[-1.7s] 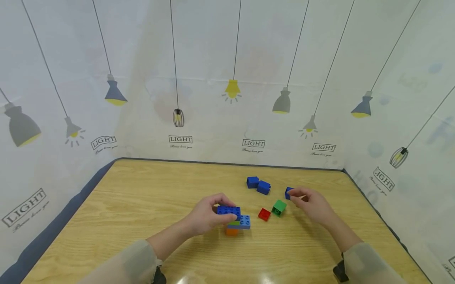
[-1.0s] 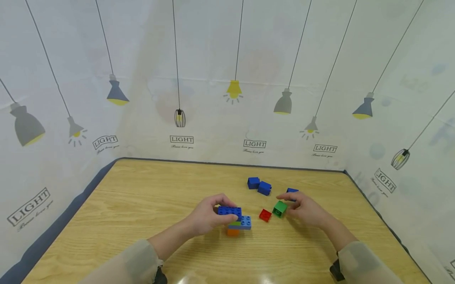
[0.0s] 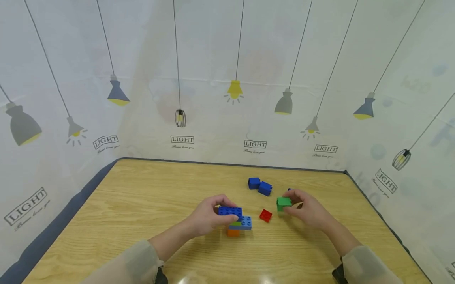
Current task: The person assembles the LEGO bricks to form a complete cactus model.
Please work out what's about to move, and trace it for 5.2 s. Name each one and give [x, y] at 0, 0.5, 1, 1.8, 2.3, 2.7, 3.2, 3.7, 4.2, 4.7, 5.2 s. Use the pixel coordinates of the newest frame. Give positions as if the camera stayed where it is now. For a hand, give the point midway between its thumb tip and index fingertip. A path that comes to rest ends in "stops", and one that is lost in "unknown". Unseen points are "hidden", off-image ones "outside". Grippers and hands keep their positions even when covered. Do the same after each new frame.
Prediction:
green square LEGO brick: [284, 204] [273, 197] [255, 200] [240, 207] [230, 205] [222, 208] stops
right hand: [280, 200] [270, 193] [253, 194] [239, 202] [230, 200] [223, 204] [224, 206] [224, 206] [223, 207] [237, 200] [260, 197]

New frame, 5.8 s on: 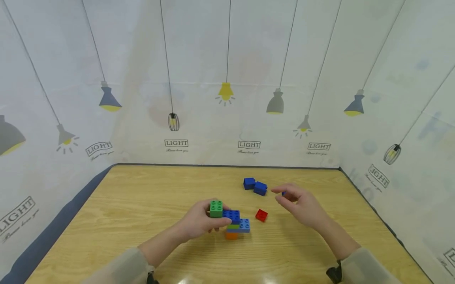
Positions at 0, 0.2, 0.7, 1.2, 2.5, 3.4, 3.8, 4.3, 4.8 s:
blue square LEGO brick: [285, 193] [285, 193] [285, 193] [285, 193] [288, 193] [287, 195] [287, 196] [261, 197] [237, 204]
left hand: [231, 212] [231, 209] [223, 200] [224, 200] [222, 206] stops
right hand: [271, 193] [274, 192] [275, 193] [277, 193] [286, 190] [285, 192] [283, 193] [259, 192] [237, 201]

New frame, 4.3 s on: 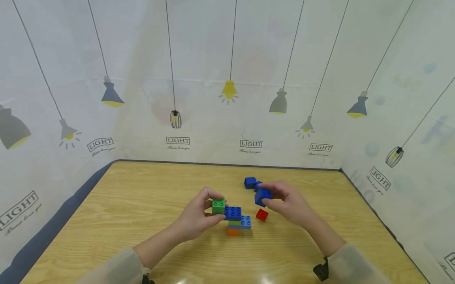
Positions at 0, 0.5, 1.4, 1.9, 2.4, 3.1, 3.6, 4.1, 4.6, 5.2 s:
blue square LEGO brick: [263, 196] [240, 203] stops
left hand: [224, 205] [224, 204] [225, 204] [224, 204] [224, 204] [224, 204] [228, 202] [237, 200] stops
right hand: [260, 191] [239, 200] [236, 204] [236, 204] [236, 204] [235, 203] [241, 196] [257, 190] [271, 185] [269, 181]

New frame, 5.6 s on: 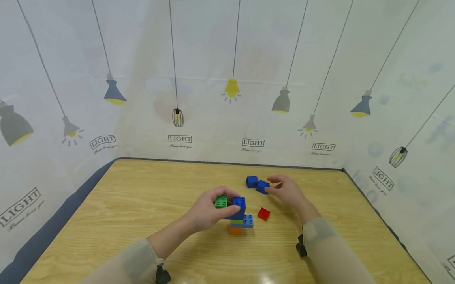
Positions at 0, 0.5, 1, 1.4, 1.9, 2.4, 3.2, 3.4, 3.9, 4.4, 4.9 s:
blue square LEGO brick: [263, 187] [265, 188] [271, 188] [271, 194] [264, 195] [246, 194] stops
right hand: [265, 182] [265, 185] [269, 182] [271, 190] [262, 190] [247, 191] [242, 194] [242, 194] [242, 195] [247, 191] [261, 191]

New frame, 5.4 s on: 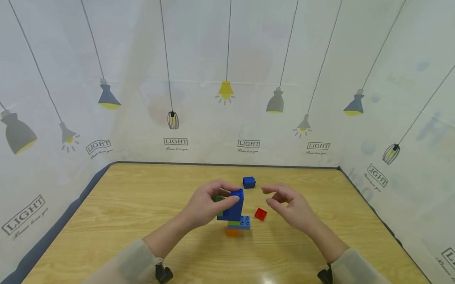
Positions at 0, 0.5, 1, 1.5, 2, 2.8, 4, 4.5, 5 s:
small red LEGO brick: [260, 214] [260, 214] [260, 214] [263, 206] [261, 208] [250, 213] [249, 216] stops
right hand: [262, 192] [263, 202] [257, 211] [260, 205] [258, 204] [247, 210] [246, 213] [245, 215] [249, 206]

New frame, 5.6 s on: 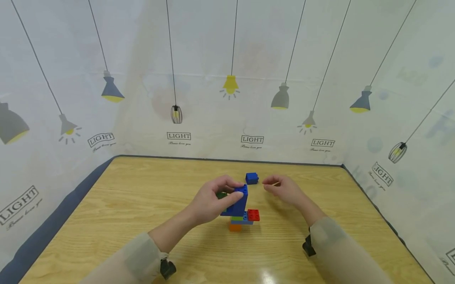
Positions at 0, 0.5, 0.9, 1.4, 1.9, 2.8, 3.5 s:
blue square LEGO brick: [252, 178] [251, 178] [253, 180] [265, 188] [270, 195] [264, 208] [261, 210]
right hand: [262, 182] [252, 174] [252, 177] [261, 186] [265, 190] [259, 203] [256, 200]

